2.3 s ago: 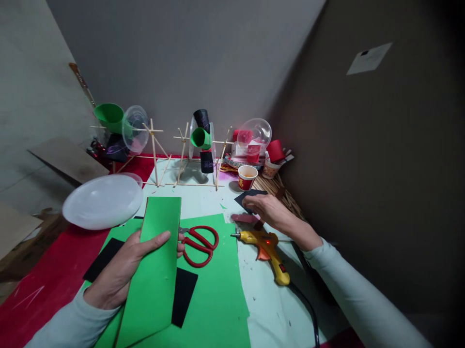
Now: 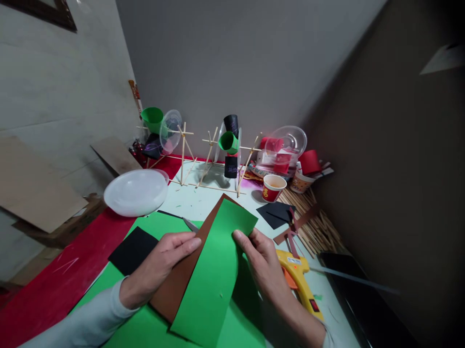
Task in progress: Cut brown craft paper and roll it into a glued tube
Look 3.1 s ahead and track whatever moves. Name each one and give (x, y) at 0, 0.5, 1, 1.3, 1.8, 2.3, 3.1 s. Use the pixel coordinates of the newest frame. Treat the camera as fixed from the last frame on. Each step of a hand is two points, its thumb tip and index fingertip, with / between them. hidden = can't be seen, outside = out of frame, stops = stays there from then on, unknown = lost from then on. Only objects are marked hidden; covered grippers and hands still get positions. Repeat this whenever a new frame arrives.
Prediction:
green paper strip: (213, 272) (247, 282) (201, 290) (210, 288) (201, 304) (197, 302) (215, 307)
brown craft paper sheet: (182, 276) (188, 239) (198, 220) stops
left hand: (208, 240)/(211, 249) (190, 220)/(186, 216) (214, 257)/(210, 271) (215, 260)/(209, 275) (212, 257)/(196, 277) (207, 250)/(203, 263) (213, 264)/(191, 287)
right hand: (234, 230)/(233, 242) (246, 225)/(244, 234) (225, 247)/(231, 268) (226, 247)/(232, 266) (228, 250)/(236, 267) (230, 251)/(231, 260) (225, 242)/(231, 258)

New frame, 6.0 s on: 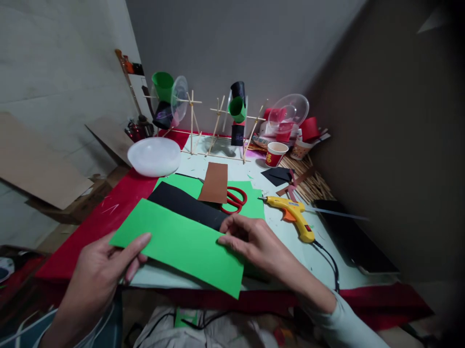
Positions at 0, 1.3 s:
green paper strip: (180, 246) (194, 218)
brown craft paper sheet: (214, 183) (211, 166)
left hand: (155, 233)/(144, 252) (193, 240)/(200, 216)
right hand: (216, 236)/(223, 239) (233, 176)/(232, 180)

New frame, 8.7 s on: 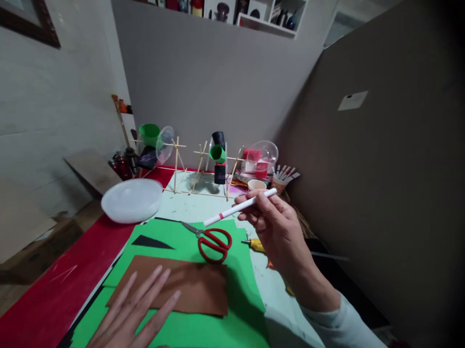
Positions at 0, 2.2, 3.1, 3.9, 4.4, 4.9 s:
white marker with pink tip: (240, 207) (217, 244) (270, 215) (223, 259) (196, 324) (222, 278)
left hand: (162, 338)/(179, 299) (208, 278)/(199, 313) (205, 318)/outside (176, 308)/(188, 309) (162, 338)/(168, 347) (169, 324)/(170, 326)
right hand: (259, 191)/(250, 195) (220, 224)/(217, 242) (277, 192)/(272, 205) (222, 265)/(209, 277) (204, 313)/(191, 314) (234, 254)/(229, 263)

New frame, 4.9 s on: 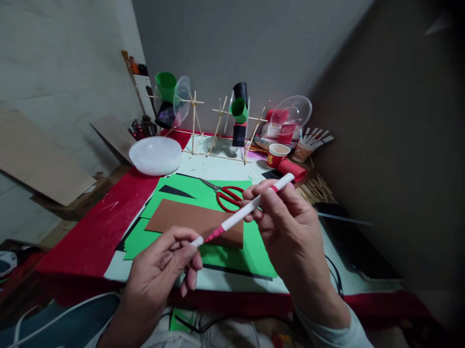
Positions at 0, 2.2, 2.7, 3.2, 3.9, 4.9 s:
white marker with pink tip: (246, 210) (290, 103) (290, 112) (290, 118) hidden (308, 125)
left hand: (197, 240)/(197, 243) (277, 98)/(274, 107) unknown
right hand: (261, 187)/(256, 193) (320, 121)/(322, 116) (317, 120)/(317, 116) (304, 134)/(303, 131) (310, 132)/(310, 128) (349, 94)/(353, 94)

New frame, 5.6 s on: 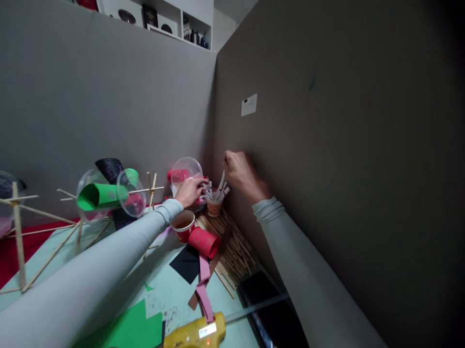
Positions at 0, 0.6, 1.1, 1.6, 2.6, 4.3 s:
white marker with pink tip: (204, 186) (202, 187) (183, 194) (172, 203) (141, 196) (147, 218)
paper cup of markers: (214, 206) (214, 206) (215, 202) (213, 206) hidden (160, 252)
left hand: (210, 188)/(209, 182) (208, 189)/(207, 181) (189, 192)/(187, 186) (176, 201)/(178, 202) (145, 194)/(154, 195) (151, 211)/(154, 179)
right hand: (220, 168)/(223, 162) (215, 185)/(217, 177) (204, 210)/(205, 201) (206, 206)/(207, 199) unknown

